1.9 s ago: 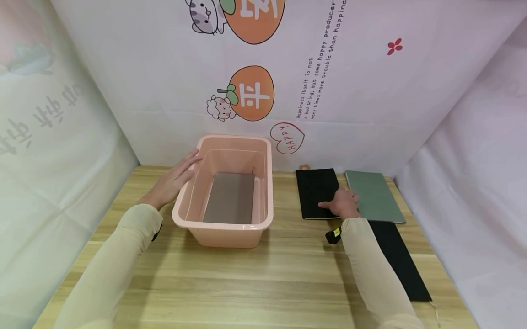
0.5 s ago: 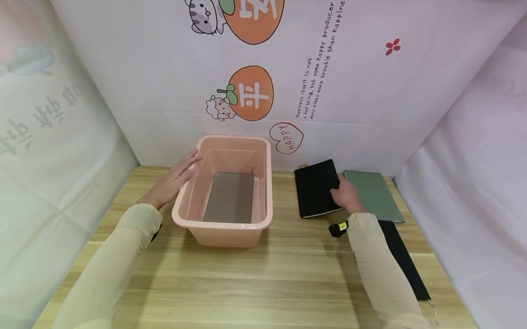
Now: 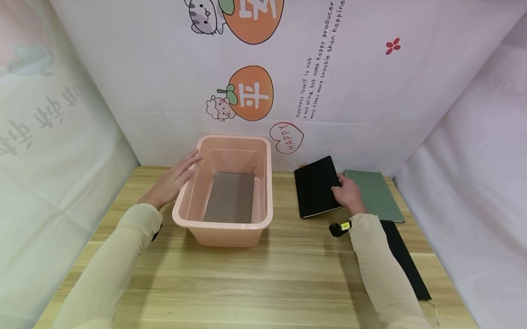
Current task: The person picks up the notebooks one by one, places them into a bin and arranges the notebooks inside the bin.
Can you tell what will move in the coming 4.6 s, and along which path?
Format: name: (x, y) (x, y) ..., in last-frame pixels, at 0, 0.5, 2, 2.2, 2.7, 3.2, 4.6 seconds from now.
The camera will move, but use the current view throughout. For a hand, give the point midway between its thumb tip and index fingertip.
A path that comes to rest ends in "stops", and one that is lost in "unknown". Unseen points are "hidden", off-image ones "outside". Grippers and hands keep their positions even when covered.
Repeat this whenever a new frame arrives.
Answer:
black notebook: (319, 187) (320, 187) (322, 171) (322, 169) (319, 162) (315, 155) (286, 141)
right hand: (341, 180) (345, 180) (351, 168) (351, 165) (347, 158) (343, 152) (314, 136)

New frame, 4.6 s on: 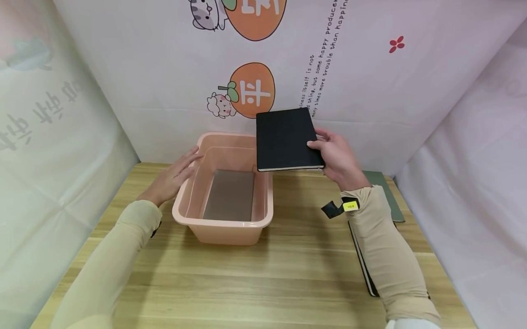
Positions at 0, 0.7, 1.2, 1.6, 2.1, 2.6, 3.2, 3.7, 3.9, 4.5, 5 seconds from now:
black notebook: (287, 140) (271, 144) (260, 145) (253, 145) (243, 151) (238, 157) (232, 164) (230, 170) (228, 172) (224, 177) (222, 177)
right hand: (315, 135) (299, 136) (287, 136) (280, 138) (270, 143) (261, 147) (255, 153) (251, 158) (251, 160) stops

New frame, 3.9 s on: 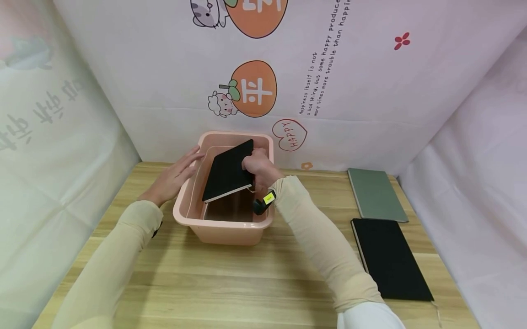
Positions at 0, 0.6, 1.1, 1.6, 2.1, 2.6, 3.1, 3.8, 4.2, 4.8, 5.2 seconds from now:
black notebook: (229, 172) (225, 177) (223, 177) (224, 182) (226, 185) (228, 189) (228, 193) stops
right hand: (252, 160) (252, 162) (249, 162) (251, 164) (245, 171) (240, 177) (241, 172) (229, 167) (234, 151) (250, 143) (259, 141)

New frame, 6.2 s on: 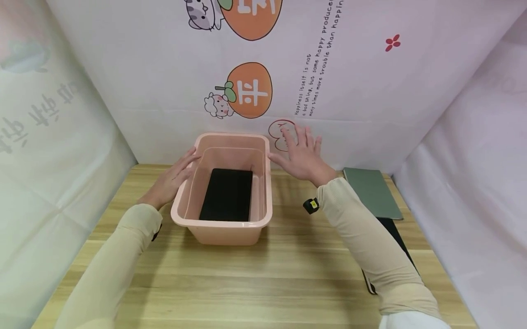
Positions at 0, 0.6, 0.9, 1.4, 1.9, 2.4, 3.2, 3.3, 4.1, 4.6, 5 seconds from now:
right hand: (281, 141) (299, 147) (307, 150) (322, 153) (333, 160) unknown

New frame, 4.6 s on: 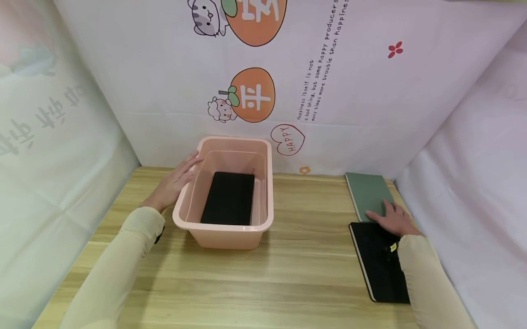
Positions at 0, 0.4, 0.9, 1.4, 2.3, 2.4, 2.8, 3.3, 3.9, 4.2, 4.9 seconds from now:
green notebook: (372, 197) (372, 197) (374, 197) (373, 198) (370, 194) (370, 193) (369, 192) (370, 191) (370, 188) (369, 186) (366, 182)
right hand: (381, 206) (388, 207) (391, 208) (393, 206) (398, 199) (399, 198) (400, 194) (401, 190) (399, 185) (397, 184) (393, 179)

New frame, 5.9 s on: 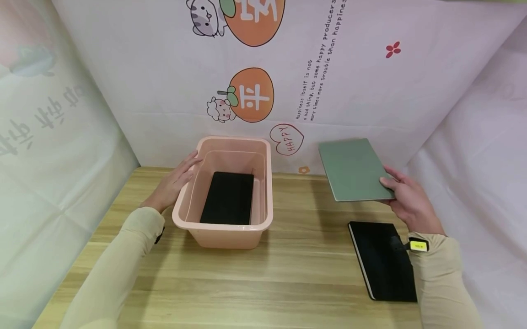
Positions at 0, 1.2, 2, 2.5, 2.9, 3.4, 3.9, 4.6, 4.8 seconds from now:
green notebook: (355, 170) (337, 161) (319, 155) (305, 150) (294, 151) (281, 154) (273, 156) (250, 158) (246, 161)
right hand: (386, 170) (370, 161) (352, 154) (339, 148) (327, 148) (311, 153) (302, 152) (275, 151) (267, 153)

